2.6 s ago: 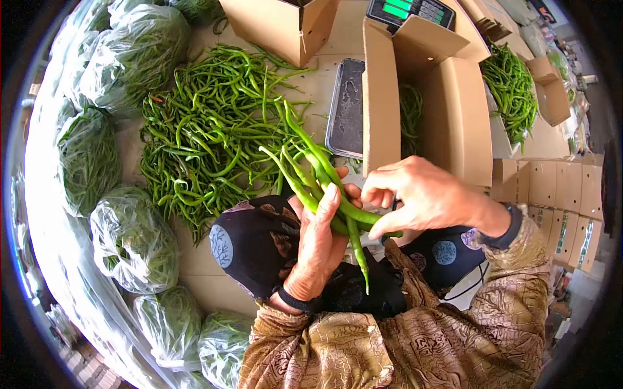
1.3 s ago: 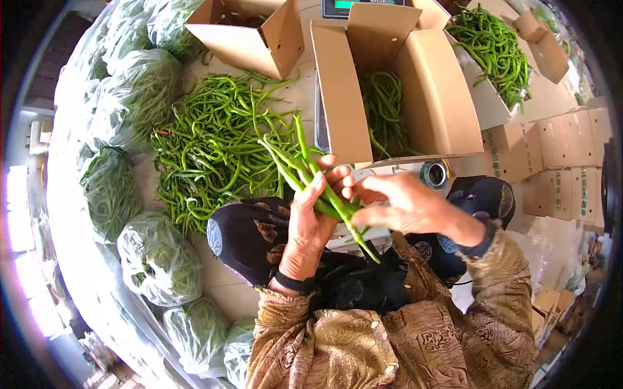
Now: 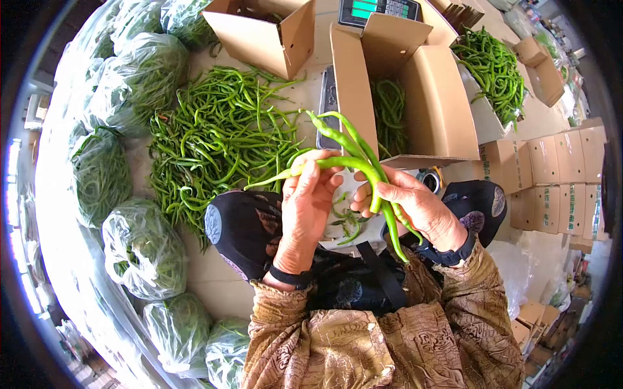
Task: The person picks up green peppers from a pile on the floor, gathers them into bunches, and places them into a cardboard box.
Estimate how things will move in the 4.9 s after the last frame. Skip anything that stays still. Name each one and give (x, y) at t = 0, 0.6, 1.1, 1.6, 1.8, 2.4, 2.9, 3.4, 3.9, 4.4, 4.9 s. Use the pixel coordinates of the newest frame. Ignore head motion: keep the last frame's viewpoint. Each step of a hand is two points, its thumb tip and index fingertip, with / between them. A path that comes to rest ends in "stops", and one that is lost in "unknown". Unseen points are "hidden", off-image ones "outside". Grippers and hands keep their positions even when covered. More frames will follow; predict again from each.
bunch of green peppers: (368, 165) (427, 79) hidden hidden hidden hidden hidden hidden hidden hidden hidden
curved green pepper: (336, 162) (333, 182) (391, 141) (301, 154) (301, 154) (301, 154) (301, 154) (301, 154) (301, 154) hidden hidden
bunch of green peppers: hidden hidden hidden hidden hidden hidden (221, 148) (222, 149) (224, 136) (192, 121) (136, 118)
left hand: (310, 163)/(322, 153) (328, 166)/(334, 159) (361, 179)/(367, 161) (205, 221)/(204, 216) (230, 209)/(230, 206) (237, 165)/(223, 163) (215, 146)/(220, 156) (218, 144)/(215, 158) (226, 137)/(225, 137) (201, 127)/(193, 116) (133, 120)/(126, 100)
right hand: (378, 183)/(361, 176) (449, 79)/(436, 81) (451, 171)/(439, 178) (435, 162)/(423, 163) (362, 218)/(355, 218) (345, 208)/(344, 213) (380, 212)/(376, 219) (375, 207)/(373, 212) (365, 201)/(363, 205) (356, 202)/(352, 207) (341, 193)/(337, 194)

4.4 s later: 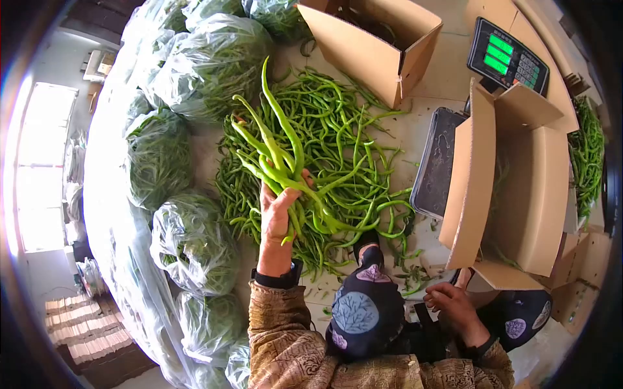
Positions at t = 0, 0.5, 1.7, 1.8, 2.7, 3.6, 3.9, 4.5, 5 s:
bunch of green peppers: (284, 170) (209, 210) (300, 296) (310, 303) (352, 323) (348, 316) (363, 309) (386, 290) (392, 285)
pair of long green peppers: hidden hidden (442, 372) (442, 369) (448, 351) hidden (561, 226) hidden hidden
left hand: (296, 185)/(284, 160) (206, 220)/(189, 169) (283, 298)/(290, 252) (297, 308)/(305, 260) (355, 340)/(354, 273) (335, 339)/(325, 252) (365, 329)/(354, 245) (422, 329)/(424, 255) (421, 307)/(420, 248)
right hand: (435, 293)/(428, 292) (432, 313)/(427, 306) outside outside (433, 359)/(428, 345) unknown

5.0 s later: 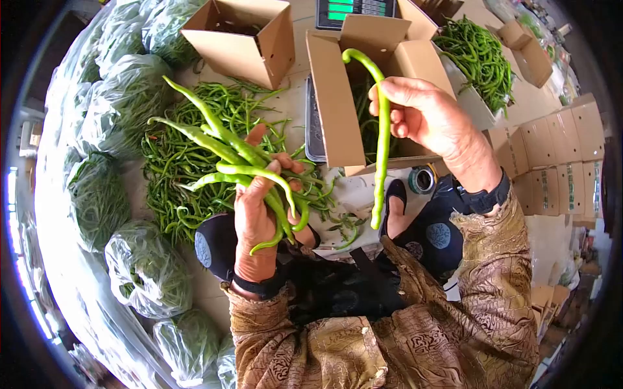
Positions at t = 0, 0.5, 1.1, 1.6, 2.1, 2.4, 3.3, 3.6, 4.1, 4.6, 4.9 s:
bunch of green peppers: (248, 163) (252, 167) (294, 160) (296, 159) (290, 167) (297, 162) (286, 166) (271, 171) (319, 166) (283, 174) (295, 176)
hooked green pepper: (384, 131) (479, 115) hidden hidden hidden hidden hidden hidden hidden hidden hidden
curved green pepper: hidden hidden (302, 168) (301, 89) (491, 12) (458, 23) hidden hidden hidden hidden hidden
slender green pepper: hidden hidden hidden hidden hidden hidden (329, 127) (422, 119) hidden hidden hidden
left hand: (273, 165)/(262, 131) (282, 169)/(266, 139) (324, 175)/(315, 145) (325, 174)/(309, 143) (323, 176)/(306, 143) (327, 174)/(308, 143) (312, 170)/(314, 152) (299, 171)/(300, 154) (348, 175)/(348, 159) (313, 169)/(283, 134) (314, 164)/(296, 131)
right hand: (386, 84)/(372, 98) (490, 90)/(478, 91) (352, 159)/(348, 147) (323, 132)/(335, 128) (506, 47)/(498, 46) (472, 46)/(470, 51) (333, 130)/(322, 147) (430, 120)/(412, 129) (413, 122)/(397, 116) (388, 112)/(368, 117) (325, 184)/(323, 167)

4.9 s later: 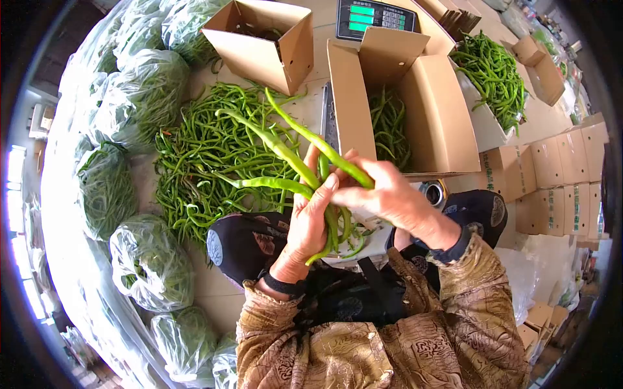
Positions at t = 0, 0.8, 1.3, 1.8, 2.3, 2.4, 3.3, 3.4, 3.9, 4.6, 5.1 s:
bunch of green peppers: (311, 185) (303, 195) (321, 185) (371, 163) (471, 126) (470, 120) hidden hidden hidden hidden hidden
bunch of curly green peppers: hidden hidden hidden hidden hidden hidden hidden hidden (204, 219) (205, 214) (207, 200)
left hand: (332, 176)/(315, 141) (307, 177)/(326, 147) (353, 196)/(347, 157) (345, 189)/(353, 168) (319, 178)/(325, 160) (323, 180)/(327, 160) (174, 228)/(173, 218) (202, 243)/(200, 238) (213, 241)/(194, 236) (220, 226)/(198, 221) (225, 223)/(205, 209)
right hand: (340, 196)/(339, 179) (400, 144)/(383, 141) (388, 161)/(375, 156) (364, 174)/(354, 156) (490, 134)/(456, 105) (475, 123)/(454, 99) (402, 138)/(399, 115) (379, 206)/(370, 187) (360, 240)/(359, 236) (341, 237)/(339, 235) (337, 228)/(337, 230)

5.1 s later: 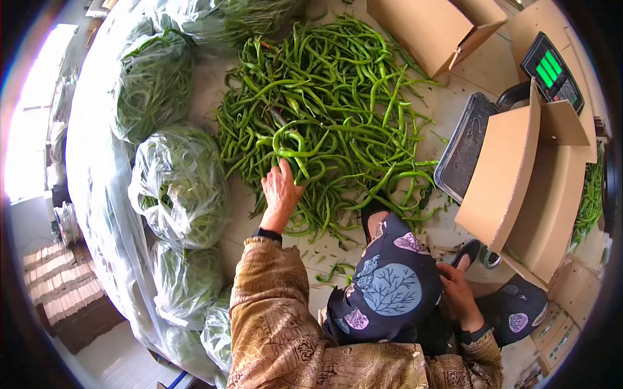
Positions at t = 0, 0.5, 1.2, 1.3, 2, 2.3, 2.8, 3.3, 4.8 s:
bunch of curly green peppers: (289, 151) (289, 173) (222, 230) (238, 257) (451, 263) (444, 254) (436, 260) (424, 251) (450, 238)
pair of long green peppers: hidden hidden (317, 94) (348, 92) (531, 208) (579, 239) (449, 265) (459, 270) hidden
left hand: (299, 186)/(281, 161) (288, 202)/(272, 184) (218, 273)/(236, 237) (227, 306)/(261, 265) (419, 303)/(434, 267) (425, 275)/(442, 251) (412, 278)/(446, 262) (425, 273)/(440, 235) (458, 274)/(461, 242)
right hand: (435, 273)/(429, 270) (437, 278)/(431, 272) (447, 294)/(441, 285) (456, 294)/(452, 282) (554, 259)/(562, 251) (569, 270)/(564, 262) (421, 327)/(434, 297) (436, 318)/(450, 304) unknown

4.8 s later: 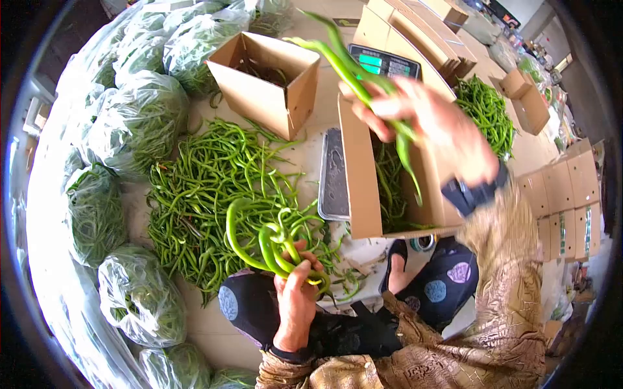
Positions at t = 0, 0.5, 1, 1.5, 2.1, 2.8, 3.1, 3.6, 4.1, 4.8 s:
bunch of curly green peppers: (277, 243) (277, 245) (301, 244) (298, 243) (306, 247) (297, 241) (306, 241) (359, 233) (409, 208) (400, 197)
pair of long green peppers: (365, 92) (264, 81) (264, 81) hidden hidden hidden hidden hidden hidden hidden
long bent green pepper: (234, 233) (245, 236) (316, 202) (399, 137) (439, 150) hidden hidden hidden hidden hidden
pair of green peppers: hidden hidden hidden hidden hidden hidden hidden (296, 244) (305, 244) (311, 248)
left hand: (306, 264)/(302, 243) (316, 266)/(313, 245) (335, 268)/(320, 245) (321, 259)/(312, 243) (326, 260)/(319, 245) (321, 261)/(308, 245) (339, 267)/(324, 241) (329, 258)/(317, 236) (324, 271)/(306, 237) (318, 275)/(314, 237)
right hand: (376, 106)/(347, 94) (347, 177)/(338, 180) (314, 255)/(333, 224) (414, 159)/(390, 158) (442, 167)/(430, 169) (334, 154)/(327, 155) (326, 272)/(334, 222) (364, 229)/(363, 201) (420, 200)/(407, 172) (425, 195)/(426, 181)

